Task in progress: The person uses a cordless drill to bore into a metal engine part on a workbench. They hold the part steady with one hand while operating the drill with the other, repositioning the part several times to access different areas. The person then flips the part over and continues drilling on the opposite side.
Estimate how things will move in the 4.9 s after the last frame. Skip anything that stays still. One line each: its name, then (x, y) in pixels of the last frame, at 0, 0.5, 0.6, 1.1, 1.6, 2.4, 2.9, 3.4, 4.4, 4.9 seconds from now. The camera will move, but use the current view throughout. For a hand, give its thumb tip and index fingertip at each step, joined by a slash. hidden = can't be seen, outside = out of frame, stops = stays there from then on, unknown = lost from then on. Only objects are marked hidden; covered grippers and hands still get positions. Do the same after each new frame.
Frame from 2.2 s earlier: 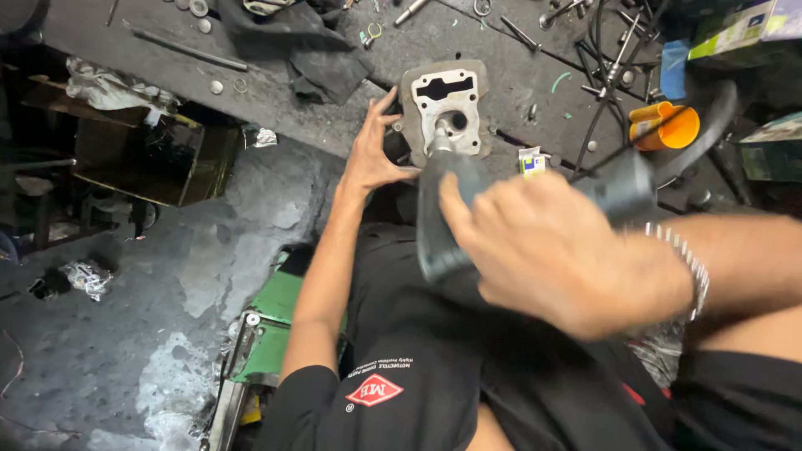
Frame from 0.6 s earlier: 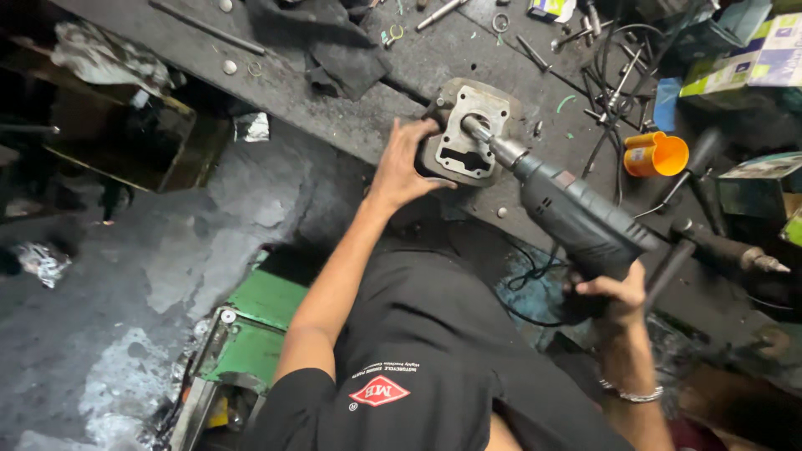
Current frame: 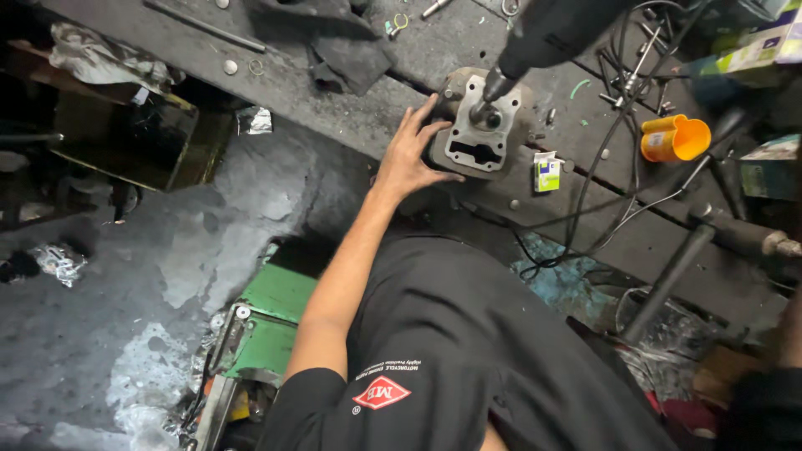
dark gray power drill: (551, 28) (562, 93) (491, 195) (548, 230) (600, 207) (530, 27) (513, 228) (562, 210) (584, 27) (518, 216)
left hand: (458, 178)/(448, 120) (447, 168)/(440, 122) (447, 163)/(442, 123) (457, 172)/(441, 114) (455, 173)/(443, 105) (461, 174)/(455, 121) stops
right hand: (615, 203)/(612, 178) (491, 211)/(469, 158) (477, 251)/(460, 197) (560, 302)/(579, 229) (622, 282)/(608, 241) (669, 159)/(662, 140) (557, 291)/(523, 202) (571, 272)/(591, 205) (676, 176)/(654, 124) (571, 278)/(542, 181)

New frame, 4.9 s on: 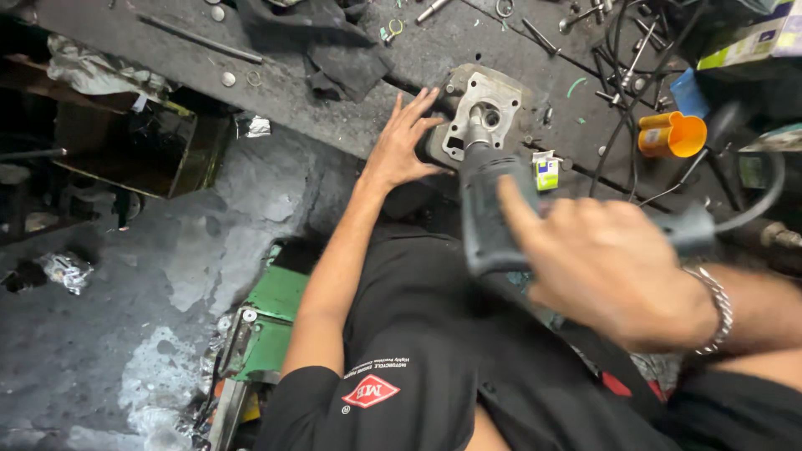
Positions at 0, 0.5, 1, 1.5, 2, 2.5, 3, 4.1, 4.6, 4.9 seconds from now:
dark gray power drill: (495, 213) (624, 212) (606, 134) (511, 26) (600, 180) (604, 223) (643, 72) (602, 219) (601, 257) (617, 214)
metal engine cylinder head: (480, 119) (486, 118) (487, 125) (493, 130) (488, 117) (484, 118) (483, 115) (490, 120) (518, 117) (508, 110)
left hand: (447, 170)/(444, 119) (453, 172)/(449, 117) (456, 176)/(454, 121) (456, 171)/(454, 119) (457, 169)/(450, 116) (453, 170)/(446, 116) (454, 166)/(448, 117) (462, 171)/(453, 120) (485, 159)/(476, 93) (478, 151)/(472, 71)
right hand: (545, 274)/(518, 178) (639, 296)/(634, 261) (668, 186)/(635, 96) (631, 90)/(550, 53) (619, 239)/(614, 201) (618, 302)/(602, 255) (692, 185)/(675, 160) (604, 280)/(615, 238) (591, 328)/(601, 292) (627, 282)/(640, 236)

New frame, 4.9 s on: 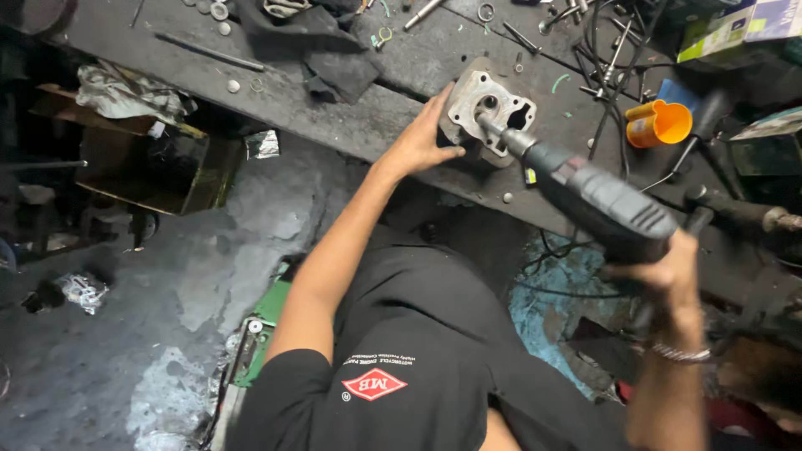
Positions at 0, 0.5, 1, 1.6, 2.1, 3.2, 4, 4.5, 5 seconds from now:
dark gray power drill: (599, 203) (639, 91) (590, 228) (568, 252) (575, 138) (574, 255) (591, 187) (561, 245) (571, 249)
metal engine cylinder head: (486, 114) (487, 121) (474, 142) (479, 153) (481, 154) (459, 127) (467, 129) (456, 122) (462, 93)
left hand: (462, 155)/(449, 82) (466, 164)/(453, 85) (467, 196)/(430, 145) (437, 193)/(466, 102) (446, 193)/(470, 107) (466, 180)/(418, 121) (455, 183)/(423, 127) (442, 181)/(416, 123) (460, 68)/(457, 22)
right hand: (615, 268)/(624, 223) (707, 137)/(680, 105) (599, 301)/(603, 264) (571, 312)/(594, 266) (653, 158)/(581, 97) (573, 329)/(579, 291) (624, 247)/(611, 217) (554, 312)/(553, 284) (563, 327)/(560, 289)

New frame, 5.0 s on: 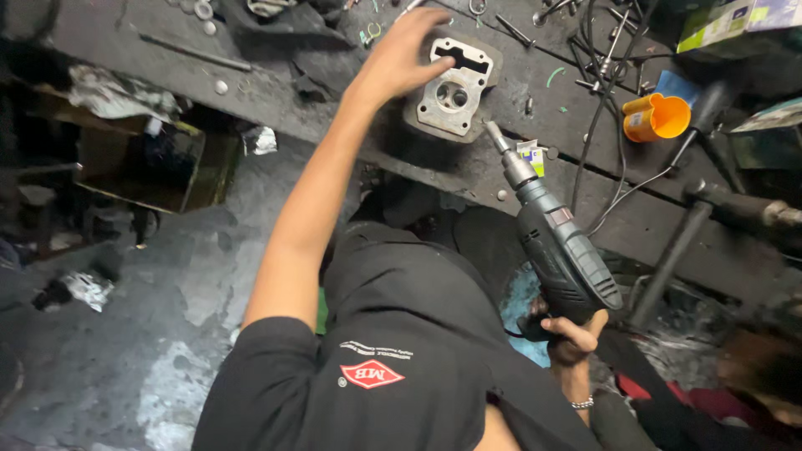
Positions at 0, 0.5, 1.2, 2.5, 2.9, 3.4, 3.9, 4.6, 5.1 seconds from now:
dark gray power drill: (561, 248) (553, 238) (487, 210) (529, 179) (514, 187) (509, 201) (490, 208) (496, 202) (506, 208)
metal engine cylinder head: (451, 90) (439, 81) (448, 52) (433, 39) (435, 39) (445, 42) (441, 40) (442, 42) (440, 50)
left hand: (448, 64)/(444, 17) (447, 48)/(474, 10) (480, 48)/outside outside outside outside outside outside outside
right hand: (553, 326)/(551, 288) (547, 319)/(544, 288) (503, 273)/(516, 227) (530, 248)/(524, 213) (509, 257)/(502, 238) (506, 266)/(500, 241) (489, 272)/(491, 243) (487, 270)/(494, 250) (492, 284)/(502, 259)

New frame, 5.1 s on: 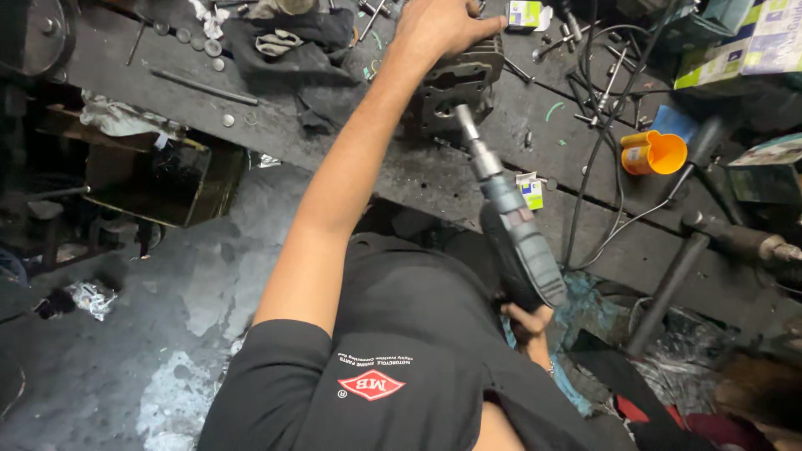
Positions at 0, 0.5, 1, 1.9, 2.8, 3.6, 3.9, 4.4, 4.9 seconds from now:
dark gray power drill: (518, 236) (497, 231) (495, 237) (504, 236) (509, 233) (532, 248) (510, 228) stops
right hand: (503, 311)/(513, 286) (492, 301)/(499, 278) (489, 301)/(518, 250) (496, 300)/(504, 283) (505, 299)/(502, 282) (512, 311)/(509, 299) (506, 303)/(502, 286) (501, 300)/(494, 273) (503, 295)/(496, 277)

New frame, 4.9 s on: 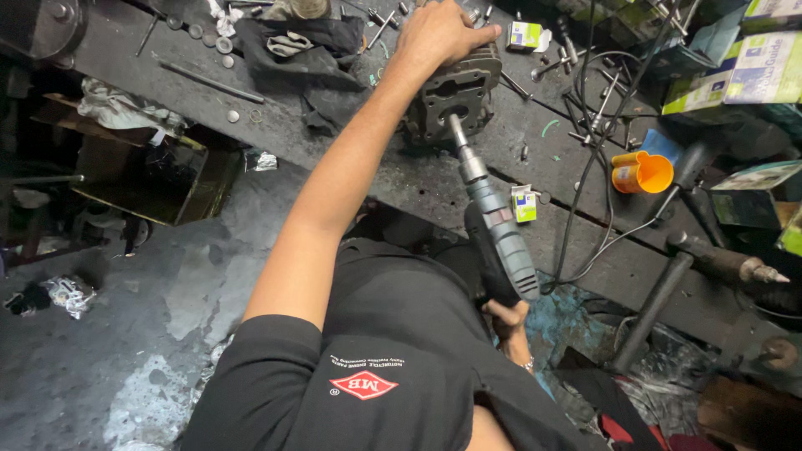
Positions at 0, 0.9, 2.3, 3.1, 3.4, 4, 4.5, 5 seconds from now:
left hand: (497, 32)/(469, 25) (518, 74)/(494, 54) (523, 72)/(496, 56) (522, 72)/(493, 58) (512, 59)/(486, 48) (471, 21)/(445, 34) (475, 20)/(446, 29) (469, 23)/(440, 23)
right hand: (493, 303)/(487, 285) (497, 312)/(490, 288) (499, 316)/(491, 287) (486, 305)/(496, 273) (481, 297)/(509, 255) (492, 307)/(498, 280) (489, 309)/(505, 278) (491, 313)/(494, 297)

